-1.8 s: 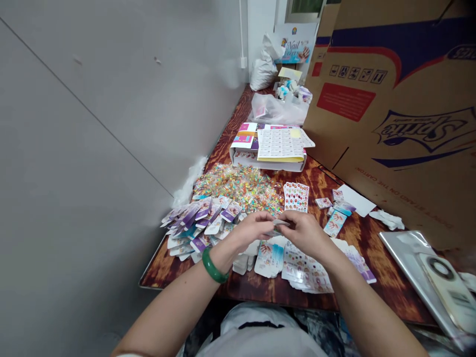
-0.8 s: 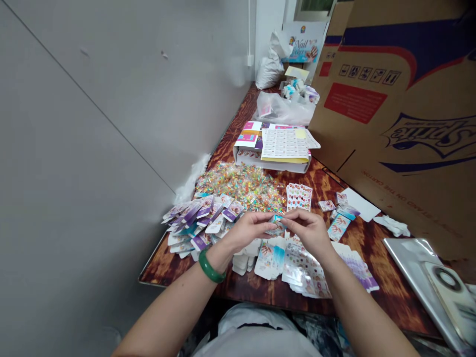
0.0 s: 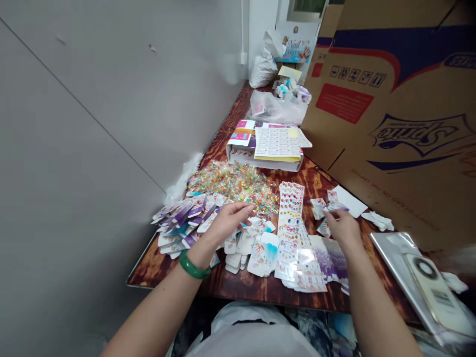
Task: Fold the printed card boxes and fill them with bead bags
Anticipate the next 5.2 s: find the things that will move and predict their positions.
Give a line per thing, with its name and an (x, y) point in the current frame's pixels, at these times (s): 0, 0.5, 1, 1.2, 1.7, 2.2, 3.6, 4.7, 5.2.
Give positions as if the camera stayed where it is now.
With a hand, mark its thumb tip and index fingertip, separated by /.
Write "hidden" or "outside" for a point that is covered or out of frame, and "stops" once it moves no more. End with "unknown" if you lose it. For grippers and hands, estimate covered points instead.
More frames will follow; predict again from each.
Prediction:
nail sticker strip: (290, 223) (295, 216) (303, 216) (303, 221) (310, 213) (284, 221) (308, 214) (307, 212) (307, 216)
left hand: (255, 207)/(257, 208) (261, 212)/(262, 214) (279, 219)/(281, 219) (290, 218)/(279, 199) (288, 226)/(286, 222) (265, 225)/(262, 216) (259, 216)/(257, 210) (251, 223)/(258, 219) (239, 220)/(242, 219)
right hand: (322, 210)/(323, 214) (295, 216)/(300, 214) (306, 210)/(308, 215) (306, 207)/(308, 198) (308, 203)/(305, 209) (273, 225)/(272, 231) (292, 214)/(292, 213) (288, 208)/(291, 206) (290, 212)/(291, 209)

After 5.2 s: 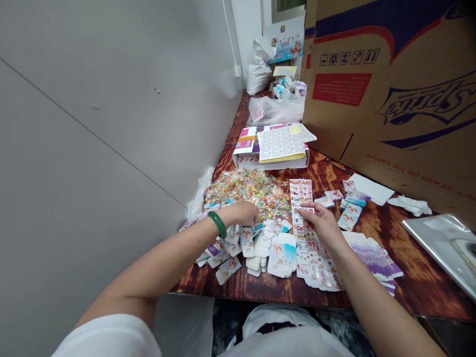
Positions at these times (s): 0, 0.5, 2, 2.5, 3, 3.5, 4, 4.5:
nail sticker strip: (306, 211) (302, 213) (295, 216) (289, 218) hidden hidden hidden hidden
right hand: (299, 209)/(301, 206) (297, 212)/(299, 210) (288, 221)/(290, 215) (287, 222)/(288, 221) (286, 225)/(285, 225) (287, 227)/(286, 225) (285, 227)/(291, 234) (287, 228)/(287, 228)

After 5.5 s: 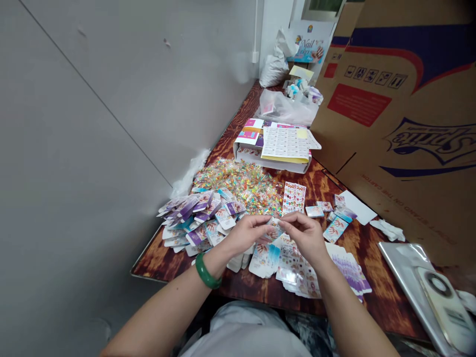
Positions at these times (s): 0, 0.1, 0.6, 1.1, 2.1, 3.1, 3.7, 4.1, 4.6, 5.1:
small printed card box: (274, 228) (274, 228) (305, 218) (326, 205) stops
nail sticker strip: hidden hidden (291, 234) (290, 231) (307, 231) (292, 222) (305, 212) (313, 214) (290, 212) (306, 215)
small bag of beads: hidden hidden hidden hidden hidden hidden (273, 204) (273, 204) (280, 213) (301, 219)
left hand: (278, 229)/(280, 225) (278, 228)/(280, 224) (276, 218)/(280, 213) (274, 216)/(277, 217) (305, 228)/(302, 220) (282, 223)/(279, 225) (273, 208)/(275, 208) (271, 211)/(271, 208) (283, 206)/(279, 207) (257, 238)/(255, 225)
right hand: (280, 222)/(281, 224) (281, 222)/(281, 225) (314, 220)/(311, 211) (284, 223)/(299, 217) (321, 225)/(320, 225) (292, 213)/(293, 222) (299, 210)/(301, 211) (306, 216)/(308, 216) (286, 212)/(283, 208) (299, 215)/(300, 217)

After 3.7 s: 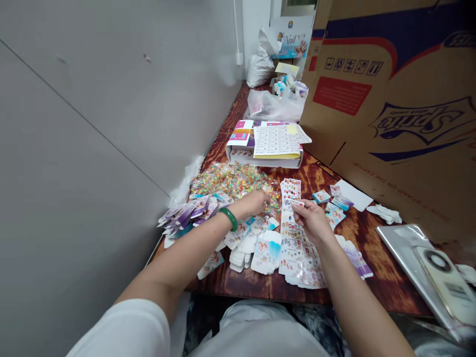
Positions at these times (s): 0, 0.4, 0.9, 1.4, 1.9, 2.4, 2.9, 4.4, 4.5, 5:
nail sticker strip: (297, 205) (305, 207) (284, 207) (298, 208) (291, 212) (285, 215) hidden hidden hidden hidden
small bag of beads: (269, 201) (269, 201) (274, 209) (296, 213) (288, 217) hidden hidden hidden hidden hidden
small printed card box: hidden hidden hidden (248, 228) (261, 217) (265, 219) (268, 222) (274, 225) stops
left hand: (269, 205)/(270, 205) (267, 208)/(267, 206) (277, 202)/(273, 204) (256, 236)/(252, 224) (259, 219)/(258, 202) (263, 218)/(262, 211) (264, 216)/(263, 213) (276, 229)/(277, 228) (275, 228)/(276, 225) (273, 219)/(274, 215)
right hand: (291, 204)/(294, 205) (299, 209)/(302, 209) (280, 208)/(277, 204) (293, 209)/(295, 210) (291, 214)/(291, 212) (280, 217)/(288, 223) (274, 223)/(277, 225) (282, 226)/(279, 231) (280, 225)/(276, 223) (275, 219)/(276, 217)

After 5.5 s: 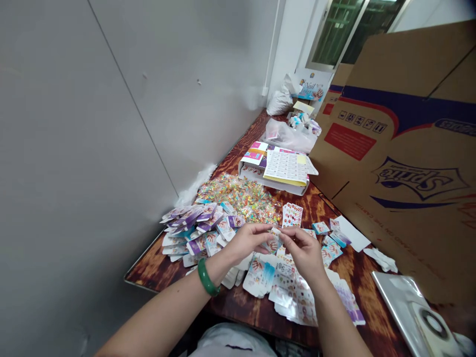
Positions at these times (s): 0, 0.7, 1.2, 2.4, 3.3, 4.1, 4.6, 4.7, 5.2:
small printed card box: (274, 239) (278, 245) (321, 230) stops
nail sticker strip: hidden hidden (291, 243) (300, 234) (286, 223) (304, 232) (287, 235) (285, 234) (291, 234)
small bag of beads: hidden hidden hidden hidden hidden (277, 222) (284, 240) (282, 237) (287, 238)
left hand: (276, 237)/(279, 230) (277, 234)/(278, 231) (275, 237)/(275, 237) (290, 238)/(286, 243) (283, 215)/(283, 222) (277, 227)/(277, 229) (286, 241)/(279, 250) (285, 241)/(278, 250) (244, 237)/(250, 232)
right hand: (282, 235)/(280, 235) (293, 237)/(290, 232) (290, 238)/(300, 240) (320, 226)/(322, 221) (287, 220)/(286, 227) (305, 232)/(305, 238) (286, 234)/(286, 237) (285, 233)/(283, 238) (288, 232)/(288, 235)

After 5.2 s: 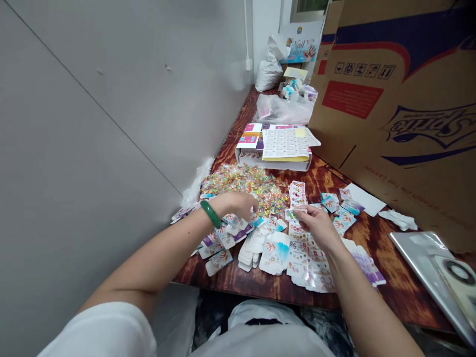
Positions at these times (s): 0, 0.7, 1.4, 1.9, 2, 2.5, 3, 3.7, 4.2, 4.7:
small bag of beads: (295, 216) (286, 212) hidden hidden hidden hidden hidden hidden hidden hidden
small printed card box: (251, 213) (266, 220) (281, 224) (282, 224) (284, 221) (287, 218) (281, 219) (283, 219) (285, 217) (282, 220)
left hand: (251, 223)/(257, 216) (267, 214)/(273, 214) (280, 219)/(284, 214) (282, 221)/(286, 215) (281, 222)/(286, 215) (285, 217)/(285, 217) (282, 210)/(284, 211) (284, 221)/(287, 210) (286, 221)/(288, 210) (285, 217)/(286, 207)
right hand: (294, 210)/(295, 213) (290, 208)/(288, 206) (288, 216)/(288, 213) (288, 217)/(291, 213) (288, 217)/(291, 213) (286, 219)/(287, 221) (287, 214)/(286, 212) (287, 214)/(290, 216) (289, 214)/(291, 215) (290, 219)/(283, 213)

